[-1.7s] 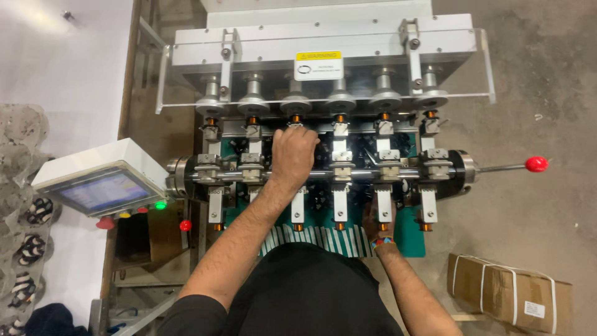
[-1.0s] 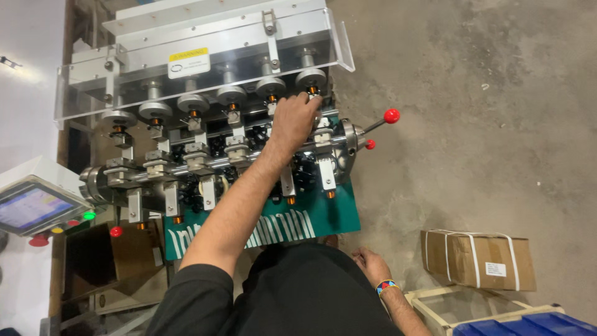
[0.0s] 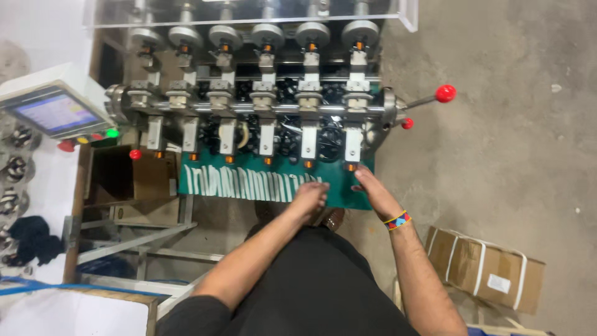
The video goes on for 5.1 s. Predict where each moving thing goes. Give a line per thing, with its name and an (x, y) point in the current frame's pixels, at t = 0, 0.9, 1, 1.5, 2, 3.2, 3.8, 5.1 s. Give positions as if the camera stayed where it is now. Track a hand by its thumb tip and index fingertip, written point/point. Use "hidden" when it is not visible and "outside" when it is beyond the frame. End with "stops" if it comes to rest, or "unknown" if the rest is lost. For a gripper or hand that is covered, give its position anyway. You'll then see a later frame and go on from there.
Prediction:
small copper coil on black bobbin: (351, 167) (232, 194) (228, 184) (248, 189) (261, 194) (241, 202) (233, 207) (256, 210)
white tape strip: (320, 191) (320, 191) (320, 191) (320, 191) (320, 191) (259, 204) (251, 215) hidden
left hand: (334, 180)/(331, 186) (244, 203)/(253, 187) (239, 194)/(252, 181) (258, 199)/(270, 185) (263, 202)/(266, 189) (245, 202)/(255, 195) (233, 219)/(246, 195) (255, 221)/(264, 190)
right hand: (359, 173)/(347, 169) (263, 199)/(252, 219) (256, 211)/(250, 222) (251, 210)/(252, 217) (324, 186)/(327, 174) (263, 215)/(263, 213) (253, 211)/(255, 207) (272, 211)/(273, 207)

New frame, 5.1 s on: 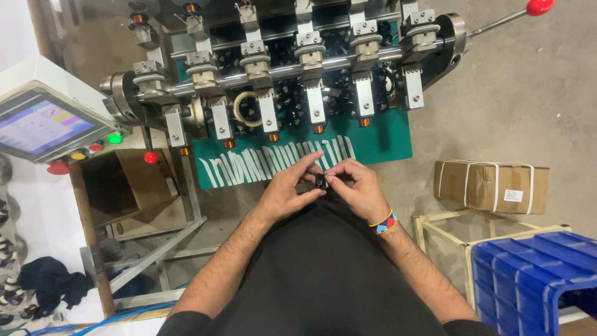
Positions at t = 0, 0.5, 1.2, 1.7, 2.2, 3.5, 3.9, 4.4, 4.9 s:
small copper coil on black bobbin: (321, 181) (295, 181) (378, 152) (374, 132) stops
small copper coil on black bobbin: (365, 121) (365, 121) (365, 121) (365, 121) (357, 139) (325, 157) (306, 160) (316, 160) (296, 164)
white tape strip: (350, 148) (350, 148) (350, 148) (350, 148) (350, 148) (350, 148) (350, 148) (328, 178) (312, 172)
left hand: (320, 193)/(322, 159) (297, 187)/(301, 175) (356, 144)/(347, 124) (317, 141)/(316, 143) (342, 154)/(341, 140) (323, 165)/(322, 151) (306, 169)/(298, 156) (317, 170)/(303, 141) (300, 173)/(300, 154)
right hand: (331, 179)/(330, 175) (301, 192)/(298, 177) (373, 152)/(377, 142) (372, 145)/(375, 130) (365, 134)/(355, 150) (320, 183)/(321, 190) (351, 143)/(350, 134) (333, 171)/(329, 163) (317, 190)/(315, 191)

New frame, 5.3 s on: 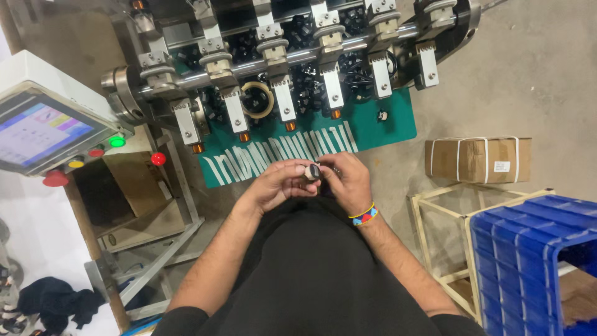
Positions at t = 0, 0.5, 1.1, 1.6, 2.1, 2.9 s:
small copper coil on black bobbin: (312, 172) (323, 164) (393, 132) (385, 118) stops
small copper coil on black bobbin: (336, 114) (336, 114) (336, 114) (336, 114) (325, 155) (324, 146)
white tape strip: (309, 173) (328, 166) hidden hidden hidden hidden
left hand: (301, 169)/(317, 167) (326, 174)/(328, 153) (329, 86)/(314, 81) (298, 132)/(298, 134) (318, 165)/(319, 144) (322, 157)/(320, 139)
right hand: (328, 165)/(326, 154) (333, 158)/(332, 154) (391, 130)/(390, 122) (361, 132)/(354, 120) (331, 144)/(331, 166) (332, 159)/(334, 160)

